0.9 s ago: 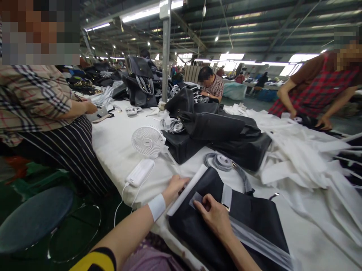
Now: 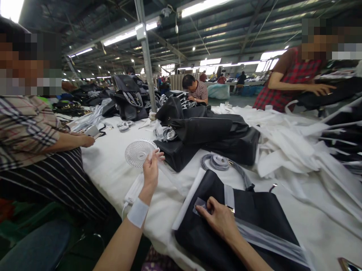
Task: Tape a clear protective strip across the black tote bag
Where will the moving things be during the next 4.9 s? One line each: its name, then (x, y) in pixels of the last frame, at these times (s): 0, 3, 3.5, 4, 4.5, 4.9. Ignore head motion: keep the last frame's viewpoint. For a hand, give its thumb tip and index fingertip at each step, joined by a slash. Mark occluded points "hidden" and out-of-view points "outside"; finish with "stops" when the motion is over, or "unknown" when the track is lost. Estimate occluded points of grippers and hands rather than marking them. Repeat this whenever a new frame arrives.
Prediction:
clear protective strip: (240, 228) (241, 223) (240, 229) (238, 230) (233, 229) (232, 228)
left hand: (156, 153)/(159, 151) (234, 223)/(231, 198) (236, 232)/(239, 209) (239, 237)/(238, 210) (239, 250)/(247, 230) (249, 259)/(252, 238)

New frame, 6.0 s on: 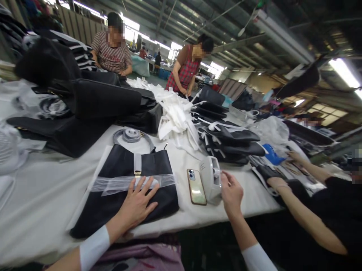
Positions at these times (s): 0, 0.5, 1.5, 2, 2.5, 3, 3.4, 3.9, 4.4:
right hand: (218, 175)/(216, 173) (219, 182)/(219, 185) (224, 205)/(221, 210) (225, 206)/(223, 208) (203, 211)/(204, 218) (156, 178)/(160, 184) (155, 178)/(162, 182) (155, 177)/(164, 176) (162, 175)/(176, 177)

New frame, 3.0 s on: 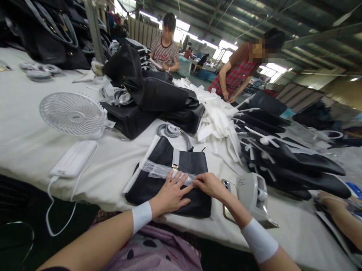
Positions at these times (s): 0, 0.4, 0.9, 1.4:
right hand: (195, 180)/(197, 186) (193, 179)/(199, 185) (192, 178)/(201, 180) (199, 179)/(212, 186)

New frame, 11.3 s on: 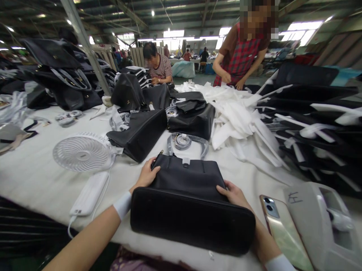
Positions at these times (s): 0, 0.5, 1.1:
black tote bag: (189, 199) (189, 208) (186, 201)
left hand: (159, 167)/(158, 158) (130, 195)/(138, 171) (157, 183)/(155, 182)
right hand: (216, 186)/(215, 180) (277, 239)/(249, 204) (228, 198)/(228, 201)

